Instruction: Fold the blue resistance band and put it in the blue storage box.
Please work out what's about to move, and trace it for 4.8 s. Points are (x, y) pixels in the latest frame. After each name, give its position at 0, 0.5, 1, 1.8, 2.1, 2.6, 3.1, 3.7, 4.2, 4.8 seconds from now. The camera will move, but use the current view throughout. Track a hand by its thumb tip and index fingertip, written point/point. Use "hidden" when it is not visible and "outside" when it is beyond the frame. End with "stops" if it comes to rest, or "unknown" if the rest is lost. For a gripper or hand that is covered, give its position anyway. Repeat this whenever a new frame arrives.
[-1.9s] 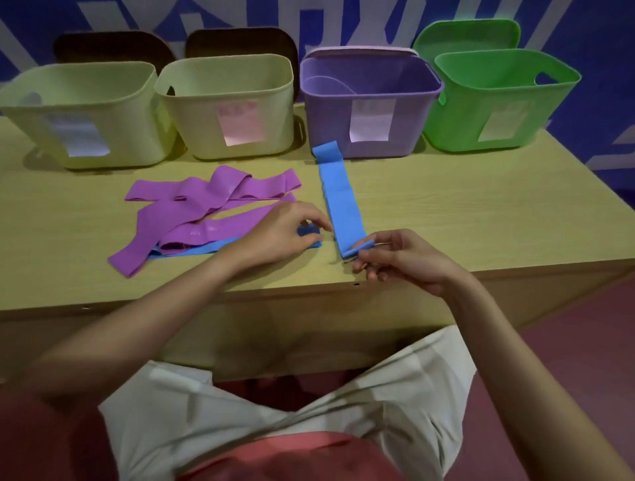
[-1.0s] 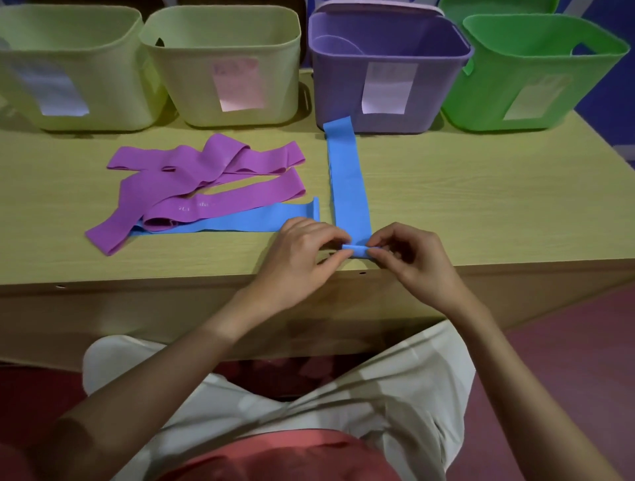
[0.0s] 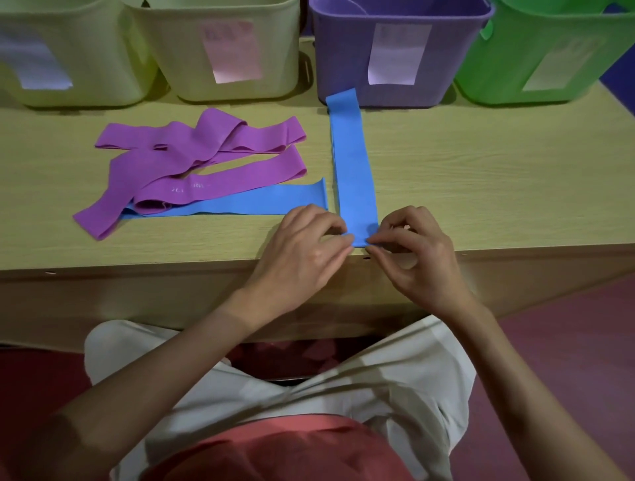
blue resistance band: (353, 169) (352, 167) (353, 166) (353, 168) (354, 174) (354, 173) (355, 179) (354, 178) (355, 178) (354, 186)
left hand: (348, 239)/(344, 237) (353, 236)/(344, 235) (352, 222)/(343, 220) (349, 232)/(345, 226) (349, 230)/(347, 226) (345, 225)/(339, 231) (354, 233)/(347, 229) (349, 229)/(346, 232) (353, 224)/(345, 231) (344, 238)/(344, 234)
right hand: (371, 240)/(373, 237) (374, 234)/(371, 235) (371, 229)/(378, 230) (376, 227)/(375, 226) (378, 231)/(374, 230) (374, 232)/(378, 229) (380, 230)/(380, 231) (376, 228)/(379, 232) (378, 233)/(375, 224) (379, 235)/(374, 231)

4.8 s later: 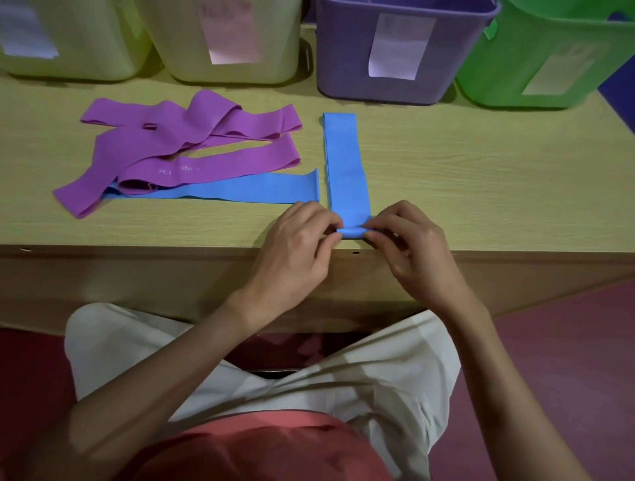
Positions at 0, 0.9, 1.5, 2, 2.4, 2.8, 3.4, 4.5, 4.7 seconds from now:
blue resistance band: (346, 178) (345, 173) (345, 174) (365, 79) outside outside outside outside outside
left hand: (333, 230)/(334, 226) (340, 225)/(337, 214) (334, 198)/(338, 194) outside/(348, 16) outside outside outside outside outside
right hand: (368, 229)/(364, 224) (364, 222)/(365, 213) (364, 211)/(365, 202) (385, 26)/(388, 9) outside outside outside outside outside

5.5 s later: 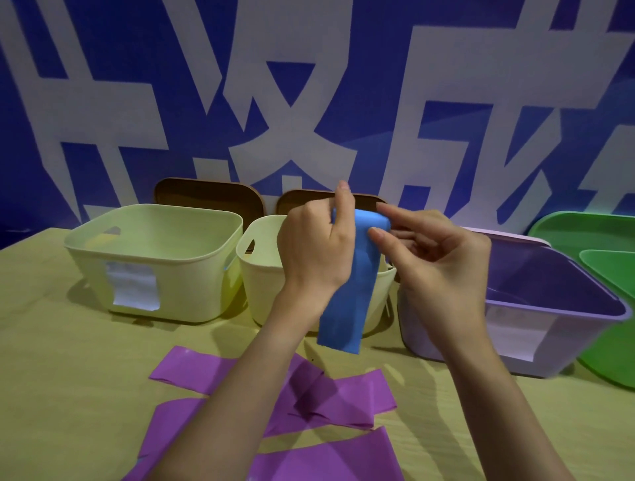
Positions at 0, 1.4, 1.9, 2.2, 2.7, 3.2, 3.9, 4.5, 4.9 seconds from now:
blue resistance band: (355, 280) (364, 264) (356, 263) (361, 265) (365, 266) (359, 258) (357, 259) (373, 253) (363, 244)
left hand: (344, 183)/(350, 233) (350, 180)/(350, 219) (340, 183)/(340, 232) (349, 174)/(347, 229) (355, 185)/(347, 221) (349, 182)/(344, 230) (350, 204)/(350, 224) (351, 184)/(357, 223) (335, 183)/(343, 226)
right hand: (371, 231)/(379, 201) (383, 219)/(378, 206) (372, 231)/(371, 202) (382, 223)/(368, 219) (387, 219)/(370, 238) (381, 216)/(372, 205) (374, 245)/(366, 216) (381, 233)/(382, 205) (371, 237)/(376, 196)

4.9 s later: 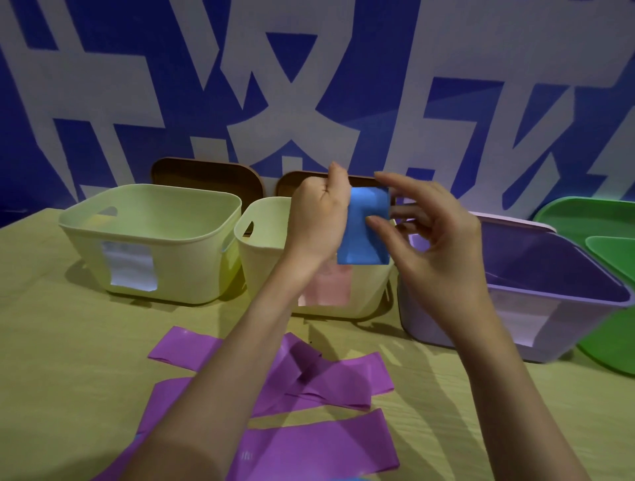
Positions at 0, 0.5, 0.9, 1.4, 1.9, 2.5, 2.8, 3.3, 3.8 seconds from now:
blue resistance band: (364, 225) (366, 229) (379, 221) (370, 215) (370, 238) (262, 327) (151, 334) (69, 339) (82, 215)
left hand: (337, 161)/(344, 206) (355, 165)/(356, 213) (356, 163)/(364, 212) (345, 168)/(348, 208) (366, 198)/(349, 243) (272, 369)/(270, 293) (179, 371)/(155, 282) (111, 368)/outside (101, 240)/(78, 214)
right hand: (373, 217)/(379, 174) (376, 219)/(374, 186) (389, 202)/(380, 194) (377, 219)/(380, 182) (384, 236)/(377, 205) (280, 318)/(270, 275) (191, 304)/(196, 262) (106, 357)/(118, 297) (87, 217)/(118, 202)

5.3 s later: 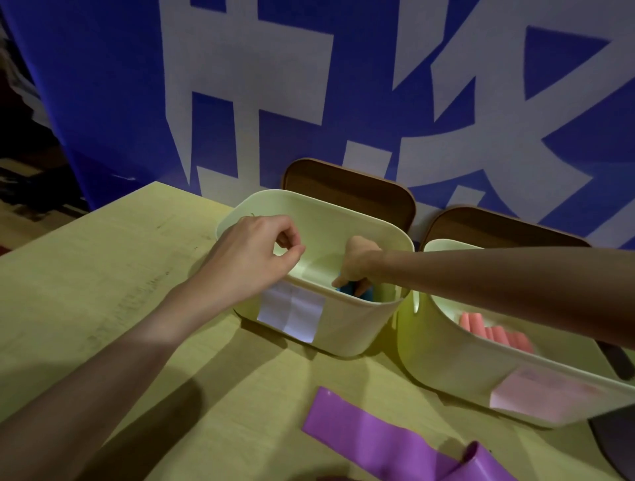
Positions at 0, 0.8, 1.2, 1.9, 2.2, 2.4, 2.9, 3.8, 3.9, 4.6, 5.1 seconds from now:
left hand: (303, 242)/(300, 246) (305, 241)/(300, 247) (299, 238)/(299, 224) outside outside outside outside outside outside (545, 480)/outside outside
right hand: (328, 286)/(346, 277) (338, 271)/(344, 287) (341, 240)/(355, 244) outside/(563, 435) outside outside outside outside outside outside outside

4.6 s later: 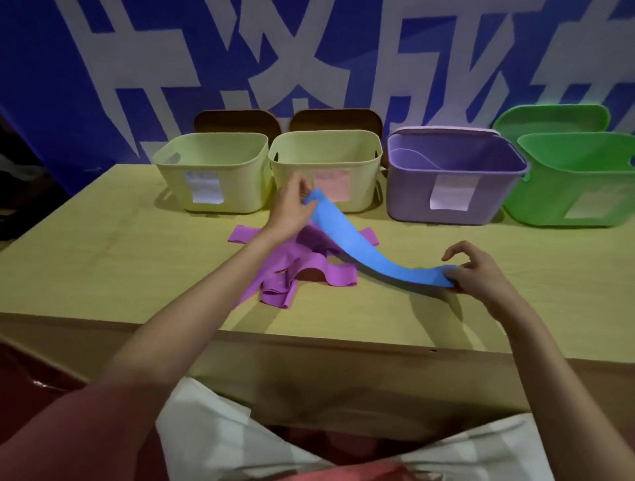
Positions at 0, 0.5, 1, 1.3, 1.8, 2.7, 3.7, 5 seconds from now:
blue resistance band: (369, 257) (399, 258) (403, 277) (403, 274) (402, 273) (399, 274) stops
left hand: (309, 203)/(310, 193) (366, 204)/(384, 205) (377, 238)/(386, 239) (402, 320)/(400, 311) (410, 329)/(407, 324) (403, 326)/(401, 327) (401, 329)/(399, 326) (396, 317)/(396, 317)
right hand: (448, 273)/(442, 264) (436, 301)/(433, 301) (428, 315)/(419, 321) (432, 321)/(436, 319) (445, 321)/(434, 309) (421, 324)/(423, 325) (420, 329)/(423, 325) (420, 323)/(418, 317)

